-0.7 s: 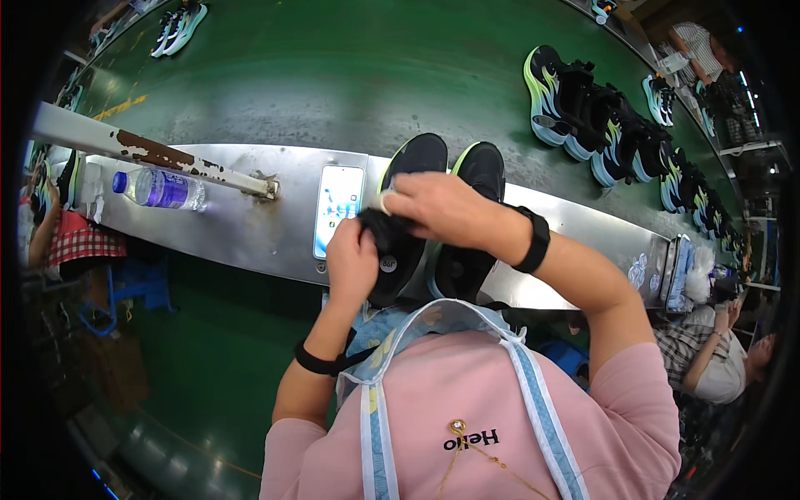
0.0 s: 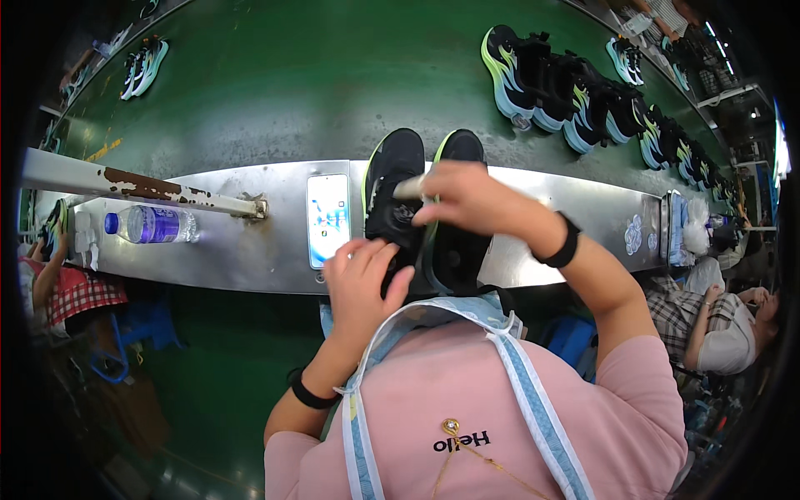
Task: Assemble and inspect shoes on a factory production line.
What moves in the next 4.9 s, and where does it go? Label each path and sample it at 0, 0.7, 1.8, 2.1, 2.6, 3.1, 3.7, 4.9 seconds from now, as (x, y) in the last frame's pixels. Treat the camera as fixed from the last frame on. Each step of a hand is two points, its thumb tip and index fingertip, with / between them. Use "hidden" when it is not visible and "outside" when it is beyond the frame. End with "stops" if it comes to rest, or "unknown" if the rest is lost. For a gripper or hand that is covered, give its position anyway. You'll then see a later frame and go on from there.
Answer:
black sneaker with green-blue sole: (392, 206) (405, 214) (415, 215) stops
left hand: (400, 259)/(390, 246) (422, 252)/(424, 232) (427, 246)/(426, 220) (425, 244)/(427, 217) (412, 248)/(407, 216) (426, 252)/(425, 218) (416, 250)/(424, 212) (392, 271)/(405, 267)
right hand: (423, 219)/(401, 190) (473, 242)/(475, 218) (480, 233)/(488, 217) (474, 236)/(482, 217) (470, 241)/(481, 217) (473, 235)/(485, 212) (481, 243)/(480, 211) (442, 253)/(419, 220)

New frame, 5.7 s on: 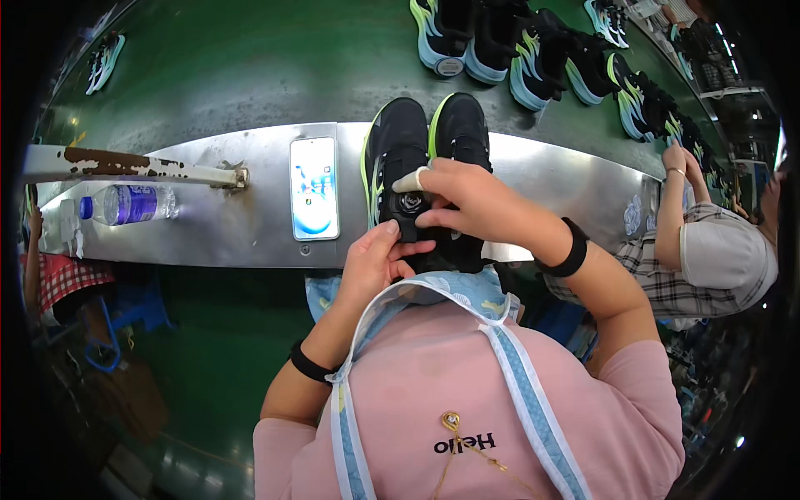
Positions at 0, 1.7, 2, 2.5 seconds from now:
black sneaker with green-blue sole: (399, 181) (268, 6) (244, 13) (218, 42)
black sneaker with green-blue sole: (460, 169) (336, 12) (294, 9) (268, 24)
pair of black sneakers with green-blue soles: (466, 37) (466, 37) (440, 24) (425, 198)
left hand: (391, 224)/(413, 228) (281, 31)/outside (274, 28)/(269, 4) (335, 227)/(287, 192)
right hand: (417, 217)/(410, 197) (463, 61)/(452, 19) (469, 52)/(460, 41) (467, 273)/(452, 262)

